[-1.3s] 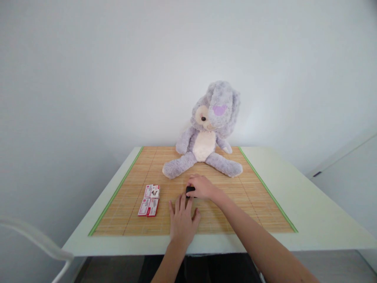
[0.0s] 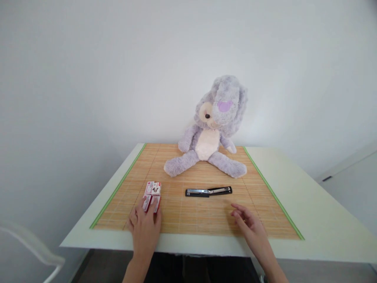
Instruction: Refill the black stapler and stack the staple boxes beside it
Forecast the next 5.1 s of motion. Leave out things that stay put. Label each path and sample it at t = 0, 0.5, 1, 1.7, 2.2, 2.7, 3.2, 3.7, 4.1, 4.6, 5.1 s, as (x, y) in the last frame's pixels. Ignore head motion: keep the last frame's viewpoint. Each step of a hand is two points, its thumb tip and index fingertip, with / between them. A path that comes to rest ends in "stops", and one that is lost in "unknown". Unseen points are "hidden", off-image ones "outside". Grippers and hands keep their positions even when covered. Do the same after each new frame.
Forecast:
red and white staple box: (155, 204) (207, 211) (206, 211) (197, 211) (197, 211) (203, 210) stops
strip of metal staples: hidden hidden hidden hidden hidden hidden hidden (202, 208) (198, 198) (198, 199) hidden
left hand: (157, 210)/(157, 199) (205, 218)/(208, 198) (200, 219)/(201, 205) (196, 218)/(196, 208) (196, 218)/(196, 208) (195, 218)/(195, 207) (201, 220)/(202, 208) (191, 199)/(190, 189) (195, 206)/(194, 197) stops
right hand: (236, 214)/(233, 206) (217, 211)/(216, 216) (215, 217)/(215, 207) (203, 211)/(201, 212) (204, 208)/(203, 210) (214, 214)/(214, 208) (210, 218)/(207, 211) (202, 209)/(200, 208) (201, 199)/(200, 199) (204, 200)/(202, 198) (201, 205)/(199, 203)

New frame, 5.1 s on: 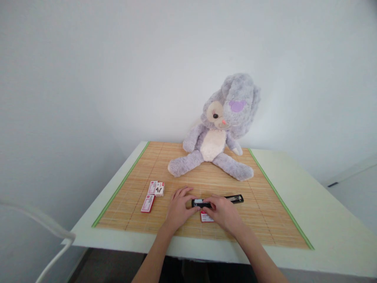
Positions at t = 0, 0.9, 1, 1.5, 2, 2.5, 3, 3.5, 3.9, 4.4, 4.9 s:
black stapler: (212, 202) (209, 202) (207, 202) (200, 201) (215, 200) (219, 204) (218, 205) (215, 206) (213, 206) stops
red and white staple box: (207, 217) (207, 217) (207, 217) (207, 217) (207, 217) (210, 217) (196, 209) (203, 212) stops
red and white staple box: (152, 187) (152, 187) (152, 187) (152, 187) (152, 187) (152, 187) (152, 187) (152, 187) (152, 187) (152, 188) (164, 188)
left hand: (199, 208)/(198, 199) (199, 209)/(198, 200) (199, 208)/(198, 199) (199, 208)/(198, 200) (197, 203)/(199, 195) (211, 225)/(212, 204) (204, 218)/(198, 199) (207, 226)/(204, 205) (211, 227)/(206, 204) (153, 190)/(147, 186) (169, 190)/(163, 182)
right hand: (205, 208)/(203, 205) (218, 196)/(219, 194) (210, 198)/(214, 198) (197, 205)/(200, 201) (219, 204)/(222, 201) (218, 206)/(219, 200) (218, 210)/(217, 208) (216, 213)/(215, 216) (214, 214)/(211, 209) (216, 210)/(214, 201) (217, 210)/(214, 201)

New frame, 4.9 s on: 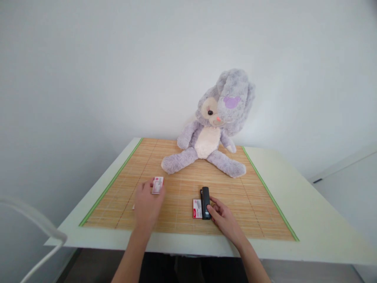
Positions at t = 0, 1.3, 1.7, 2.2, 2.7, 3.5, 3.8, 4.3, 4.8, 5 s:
red and white staple box: (157, 185) (198, 209) (198, 209) (198, 209) (198, 209) hidden hidden hidden hidden hidden
red and white staple box: (140, 201) (140, 201) (140, 200) (187, 206) (196, 205) stops
small white staple box with picture: (153, 186) (153, 186) (153, 186) (153, 186) (153, 186) (153, 186) (158, 186) (189, 191) (196, 193) (196, 193)
left hand: (163, 187)/(156, 180) (190, 203)/(191, 203) (144, 203)/(137, 199) (189, 212)/(186, 206) (193, 206)/(193, 206) (176, 199)/(176, 197) (153, 183)/(151, 183) (186, 188)/(185, 185) (193, 190)/(193, 187) (193, 190)/(193, 187)
right hand: (210, 206)/(208, 198) (207, 208)/(207, 199) (208, 208)/(207, 199) (208, 208)/(207, 199) (208, 208)/(207, 199) (208, 209)/(207, 199) (207, 209)/(207, 199) (202, 221)/(206, 201) stops

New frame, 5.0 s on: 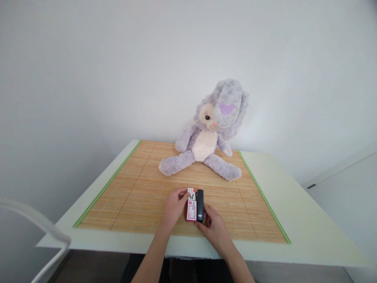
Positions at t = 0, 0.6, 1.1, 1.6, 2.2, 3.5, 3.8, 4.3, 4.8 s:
black stapler: (200, 205) (199, 205) (199, 204) (230, 201) (245, 202) stops
red and white staple box: (192, 210) (191, 208) (192, 208) (225, 205) (238, 206) stops
small white staple box with picture: (191, 194) (190, 195) (191, 195) (219, 192) (233, 192) stops
left hand: (189, 192)/(190, 190) (192, 209)/(187, 195) (196, 213)/(187, 196) (231, 217)/(216, 193) (236, 213)/(230, 192) (236, 212)/(236, 195) (238, 214)/(237, 195) (237, 217)/(236, 195) (238, 221)/(236, 196)
right hand: (198, 223)/(199, 204) (198, 224)/(196, 209) (199, 222)/(197, 208) (233, 218)/(230, 212) (243, 219)/(241, 207) stops

